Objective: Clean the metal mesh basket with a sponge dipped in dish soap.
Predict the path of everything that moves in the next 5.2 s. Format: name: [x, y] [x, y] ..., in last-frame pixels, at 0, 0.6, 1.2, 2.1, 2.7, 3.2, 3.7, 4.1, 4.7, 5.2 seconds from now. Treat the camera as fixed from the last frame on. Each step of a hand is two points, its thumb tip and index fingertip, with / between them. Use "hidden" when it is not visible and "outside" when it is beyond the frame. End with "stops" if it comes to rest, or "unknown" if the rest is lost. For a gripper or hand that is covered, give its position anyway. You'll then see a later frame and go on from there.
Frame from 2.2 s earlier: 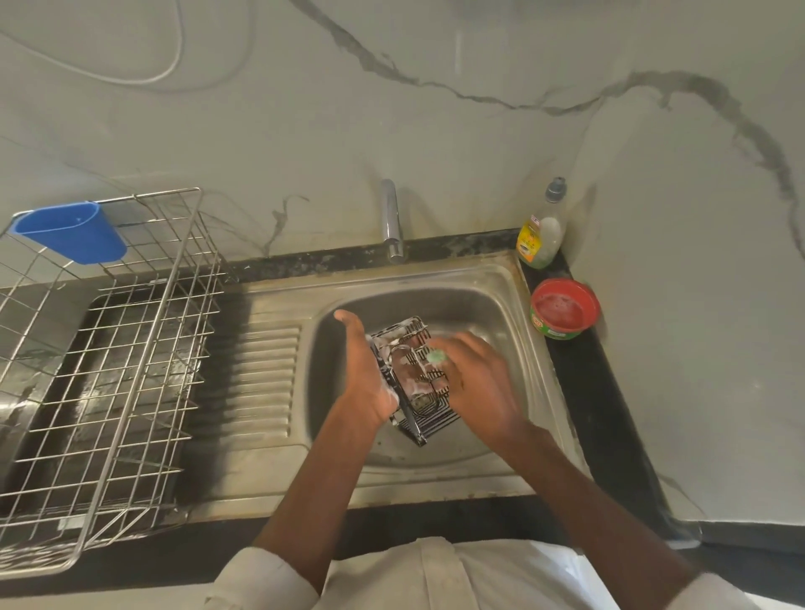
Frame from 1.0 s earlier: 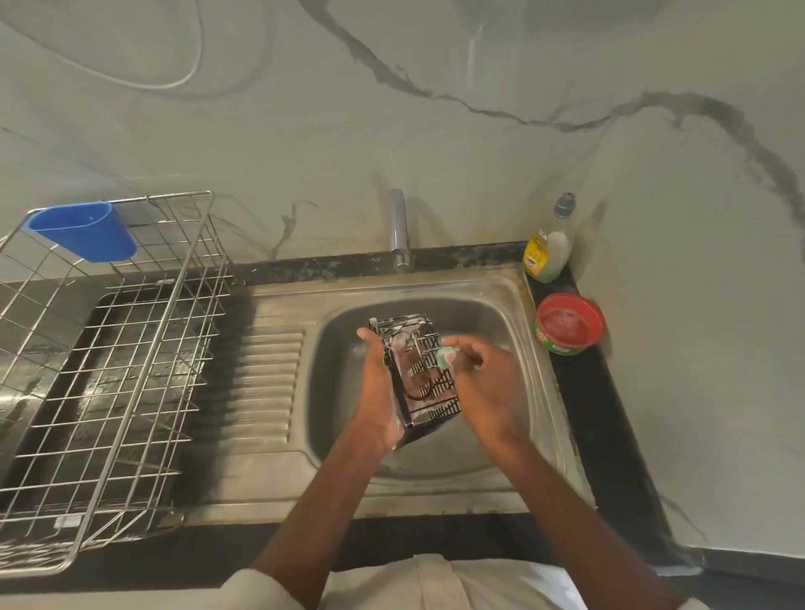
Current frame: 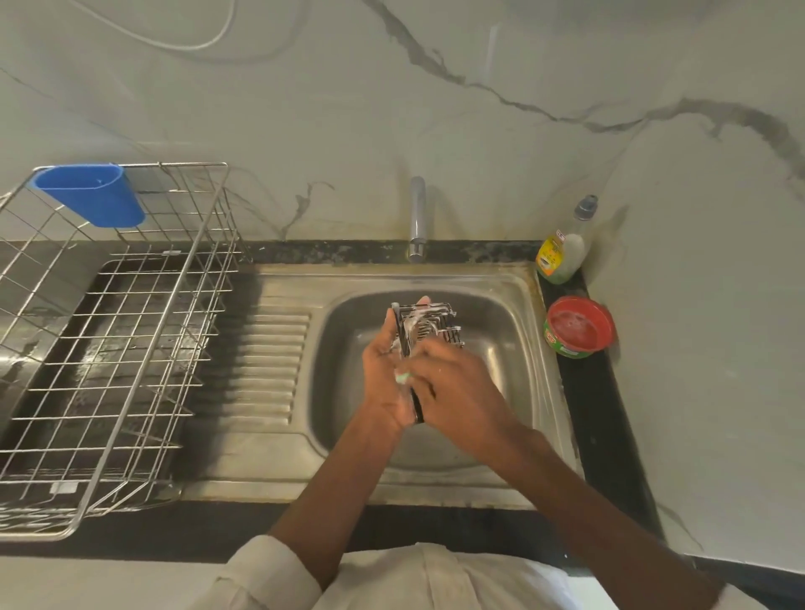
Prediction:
black wire mesh basket: [425, 337] [406, 337] [401, 342] [424, 370] [405, 330] [409, 358] [399, 343] [405, 350] [414, 356] [407, 345]
small green soapy sponge: [404, 376] [397, 387] [403, 375] [410, 316] [385, 350] [434, 366] [408, 369] [419, 390] [461, 328] [411, 353]
left hand: [408, 310]/[438, 312] [379, 306]/[422, 315] [352, 305]/[416, 319] [375, 306]/[438, 317] [376, 302]/[418, 319] [384, 306]/[425, 325] [357, 313]/[407, 323] [363, 307]/[418, 325] [362, 300]/[411, 316] [369, 309]/[408, 321]
right hand: [417, 376]/[404, 374] [408, 383]/[394, 378] [411, 376]/[397, 369] [418, 310]/[408, 304] [396, 353]/[386, 344] [446, 369]/[435, 356] [423, 374]/[409, 368] [435, 381]/[421, 371] [466, 330]/[465, 317] [422, 350]/[412, 340]

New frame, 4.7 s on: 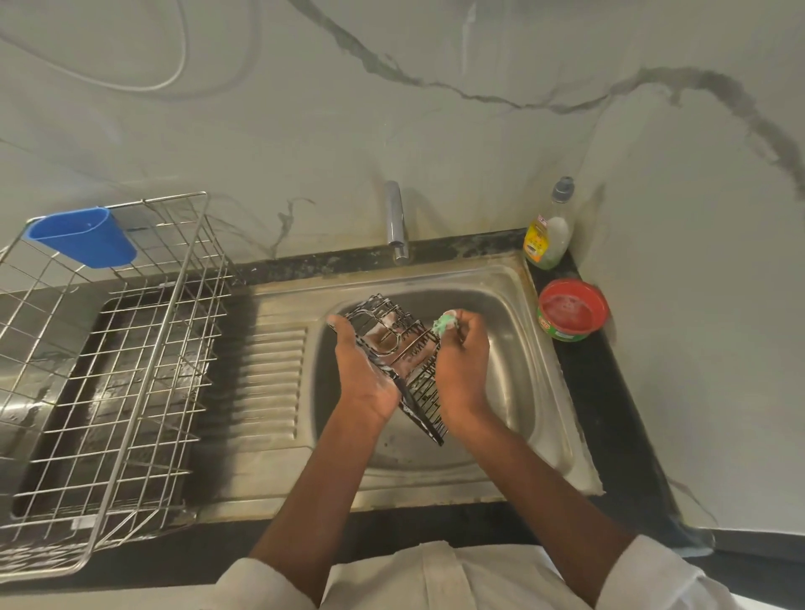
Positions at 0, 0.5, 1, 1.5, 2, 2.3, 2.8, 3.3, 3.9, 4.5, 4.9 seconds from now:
black wire mesh basket: [402, 358] [394, 348] [398, 348] [390, 356] [410, 357] [408, 356] [398, 349] [405, 354] [413, 367] [425, 360] [422, 357]
small green soapy sponge: [445, 325] [398, 356] [392, 356] [390, 347] [414, 356] [490, 364] [407, 346] [409, 360] [409, 346] [423, 359] [417, 355]
left hand: [344, 309]/[397, 319] [351, 318]/[394, 324] [341, 314]/[400, 330] [349, 323]/[412, 327] [362, 323]/[390, 320] [350, 327]/[374, 316] [343, 311]/[418, 317] [347, 316]/[413, 325] [356, 317]/[427, 334] [356, 319]/[410, 318] [359, 320]/[405, 325]
right hand: [451, 326]/[448, 313] [409, 351]/[398, 342] [413, 356]/[402, 350] [399, 351]/[387, 334] [425, 362]/[414, 357] [497, 370]/[488, 357] [433, 340]/[421, 330] [430, 357]/[416, 347] [425, 342]/[414, 342] [442, 370]/[425, 361] [431, 369]/[420, 360]

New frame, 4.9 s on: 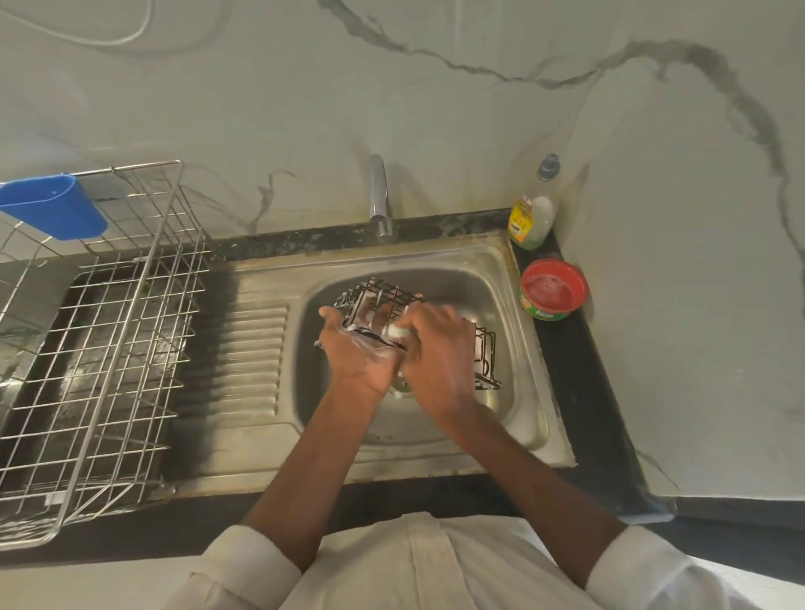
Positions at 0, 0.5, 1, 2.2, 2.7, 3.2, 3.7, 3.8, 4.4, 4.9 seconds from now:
black wire mesh basket: [402, 333] [414, 336] [406, 331] [405, 341] [405, 337] [405, 339] [398, 326] [396, 327] [387, 316] [400, 323]
small green soapy sponge: [398, 331] [422, 298] [416, 286] [407, 301] [416, 337] [460, 321] [440, 323] [439, 319] [400, 325] [436, 296]
left hand: [339, 296]/[386, 300] [332, 285]/[400, 295] [328, 275]/[399, 293] [334, 278]/[403, 298] [355, 276]/[412, 297] [385, 279]/[403, 289] [347, 303]/[406, 293] [345, 300]/[406, 294] [369, 303]/[418, 300] [373, 300]/[419, 302]
right hand: [411, 345]/[400, 336] [433, 311]/[423, 302] [424, 296]/[412, 288] [424, 312]/[408, 304] [436, 340]/[433, 329] [456, 325]/[461, 317] [440, 323]/[442, 320] [437, 323]/[439, 320] [418, 339]/[405, 314] [439, 318]/[421, 306]

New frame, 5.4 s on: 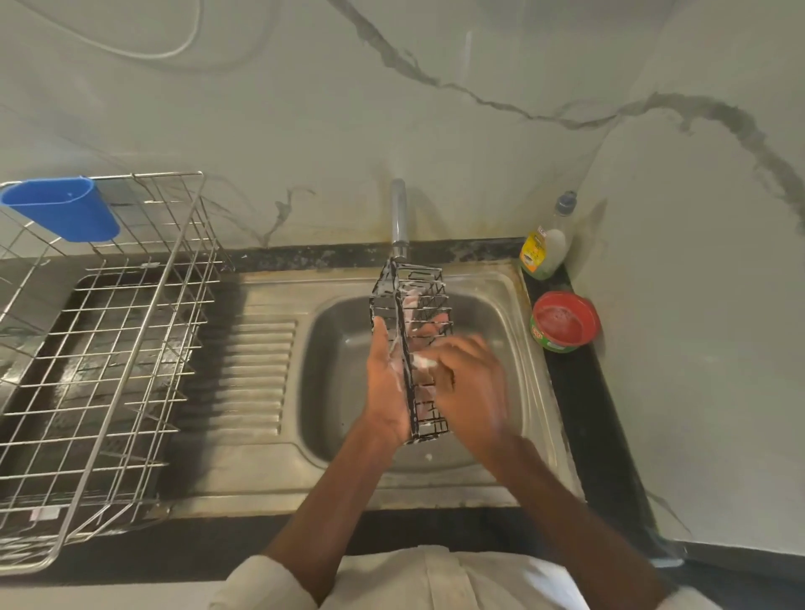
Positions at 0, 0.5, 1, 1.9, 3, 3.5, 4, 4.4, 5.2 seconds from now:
black wire mesh basket: [413, 346] [406, 352] [414, 349] [412, 336] [400, 363] [405, 365] [380, 370] [379, 364] [398, 370]
small green soapy sponge: [424, 361] [424, 414] [429, 322] [410, 376] [411, 388] [432, 386] [408, 402] [395, 397] [444, 345]
left hand: [380, 319]/[438, 328] [349, 319]/[424, 327] [375, 316]/[432, 328] [359, 317]/[434, 319] [363, 335]/[410, 335] [367, 323]/[415, 336] [341, 349]/[380, 342] [341, 344]/[372, 333] [358, 348]/[383, 337]
right hand: [443, 362]/[423, 354] [450, 407]/[428, 395] [436, 332]/[423, 311] [434, 383]/[408, 374] [414, 399]/[406, 385] [459, 396]/[438, 377] [432, 401]/[413, 394] [418, 401]/[397, 394] [446, 343]/[439, 339]

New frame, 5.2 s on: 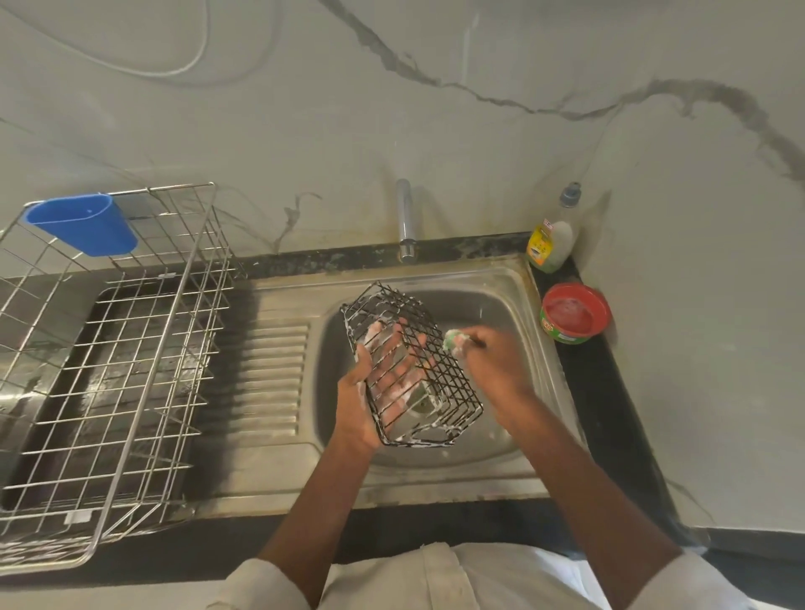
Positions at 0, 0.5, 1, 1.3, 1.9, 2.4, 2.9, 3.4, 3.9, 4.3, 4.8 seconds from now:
black wire mesh basket: [410, 367] [404, 365] [429, 350] [443, 353] [432, 338] [440, 335] [442, 333] [441, 325] [446, 329] [447, 329] [453, 331]
small green soapy sponge: [454, 341] [448, 341] [452, 339] [464, 343] [450, 344] [437, 356] [452, 346] [449, 344] [531, 309] [459, 332] [468, 349]
left hand: [371, 348]/[394, 336] [400, 376]/[409, 367] [388, 293]/[397, 314] [383, 316]/[393, 330] [366, 318]/[383, 319] [365, 324]/[381, 326] [362, 319]/[377, 327] [364, 311]/[377, 321] [365, 315]/[377, 324] [369, 314]/[383, 322] [377, 319]/[392, 325]
right hand: [456, 339]/[449, 335] [447, 360]/[437, 343] [454, 338]/[447, 342] [465, 349]/[459, 343] [470, 350]/[456, 339] [448, 363]/[435, 354] [477, 353]/[457, 338] [458, 354]/[446, 344] [533, 323]/[529, 299] [481, 356]/[457, 332] [485, 367]/[466, 345]

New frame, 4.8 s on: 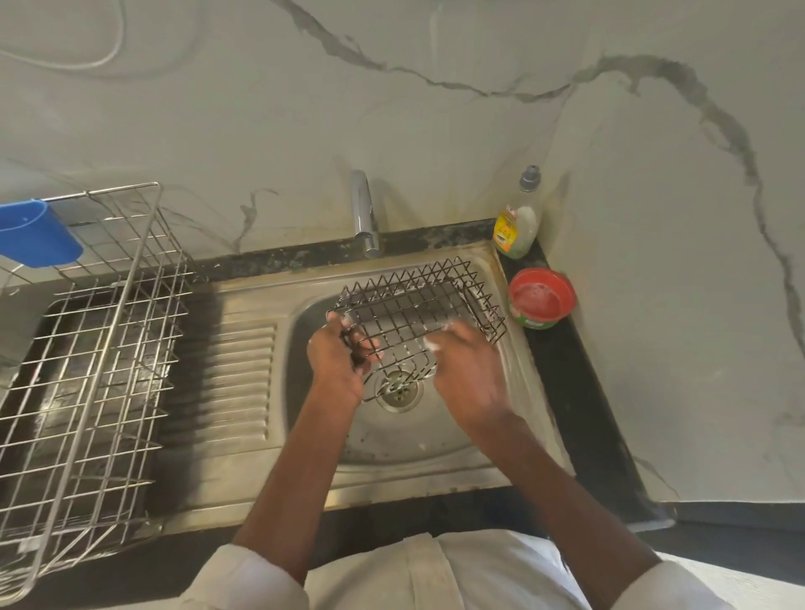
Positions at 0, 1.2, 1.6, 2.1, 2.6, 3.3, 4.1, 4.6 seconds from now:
black wire mesh basket: [418, 325] [418, 327] [412, 332] [416, 330] [420, 330] [422, 330] [425, 337] [416, 343]
small green soapy sponge: [433, 342] [401, 327] [409, 329] [379, 336] [408, 320] [387, 323] [449, 300] [477, 311]
left hand: [339, 317]/[354, 322] [331, 295]/[373, 314] [312, 291]/[372, 314] [318, 291]/[366, 317] [334, 292]/[361, 324] [336, 284]/[379, 321] [329, 284]/[385, 312] [318, 298]/[380, 321]
right hand: [450, 359]/[431, 337] [413, 341]/[395, 309] [407, 335]/[400, 321] [404, 335]/[389, 326] [422, 329]/[409, 316] [393, 336]/[381, 329] [447, 321]/[439, 301] [485, 330]/[480, 307]

